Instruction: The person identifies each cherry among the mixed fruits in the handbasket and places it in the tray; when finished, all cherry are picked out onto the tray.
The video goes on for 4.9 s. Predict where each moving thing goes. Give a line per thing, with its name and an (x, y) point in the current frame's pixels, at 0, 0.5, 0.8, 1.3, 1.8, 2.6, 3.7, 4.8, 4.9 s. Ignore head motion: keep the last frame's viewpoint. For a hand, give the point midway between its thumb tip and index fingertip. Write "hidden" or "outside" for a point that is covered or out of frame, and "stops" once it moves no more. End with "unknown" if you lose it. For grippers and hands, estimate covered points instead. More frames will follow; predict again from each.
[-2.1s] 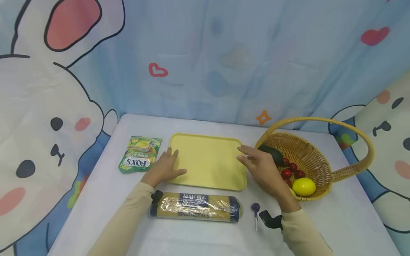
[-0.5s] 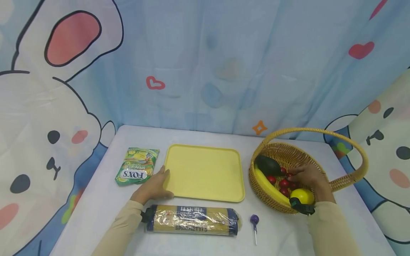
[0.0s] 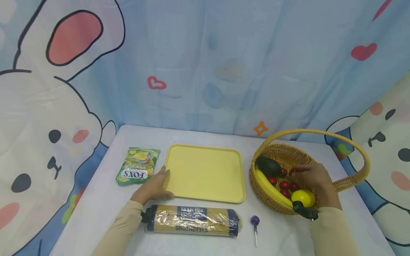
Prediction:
red cherry: (293, 171) (264, 169) (241, 168) (193, 158) (184, 156) stops
red cherry: (284, 172) (284, 172) (284, 172) (284, 172) (284, 172) (284, 172) (284, 172) (290, 164) (290, 166)

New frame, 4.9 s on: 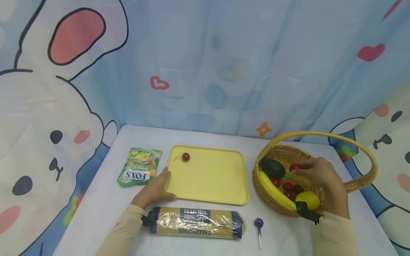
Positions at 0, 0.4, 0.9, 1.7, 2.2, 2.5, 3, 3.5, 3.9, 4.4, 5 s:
red cherry: (295, 168) (266, 169) (224, 156) (203, 158) stops
right hand: (300, 168) (271, 169) (233, 155) (212, 156) (211, 156) (213, 156) (234, 161) (289, 156) (303, 170) (301, 181) (299, 184)

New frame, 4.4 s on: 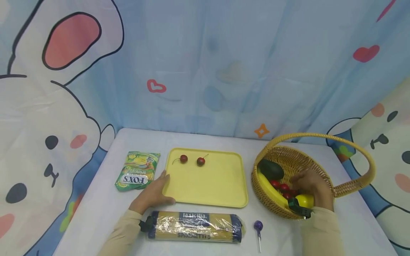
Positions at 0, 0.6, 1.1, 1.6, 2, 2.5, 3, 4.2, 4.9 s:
red cherry: hidden hidden (292, 180) (296, 168) (272, 170) (224, 165) (218, 163) stops
right hand: (300, 182) (298, 185) (297, 176) (304, 166) (282, 168) (235, 162) (229, 160) (287, 173) (300, 171)

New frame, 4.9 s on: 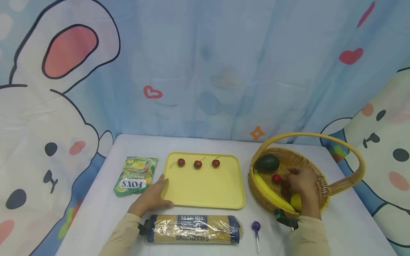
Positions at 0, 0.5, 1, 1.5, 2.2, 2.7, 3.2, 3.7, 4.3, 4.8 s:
red cherry: (276, 178) (276, 178) (277, 178) (276, 176) (260, 167) (199, 173) (181, 174) (178, 175) stops
right hand: (295, 171) (300, 163) (285, 173) (284, 173) (268, 166) (210, 171) (192, 173) (188, 174) (254, 167) (300, 166)

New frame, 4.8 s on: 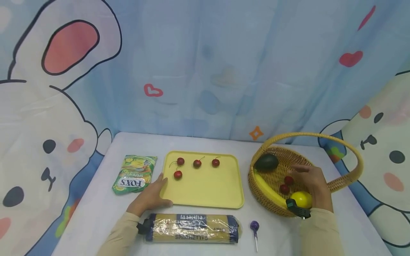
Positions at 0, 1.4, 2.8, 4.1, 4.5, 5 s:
red cherry: (289, 181) (291, 174) (203, 173) (196, 174) stops
right hand: (299, 167) (300, 171) (213, 171) (265, 164) (294, 172) (290, 185)

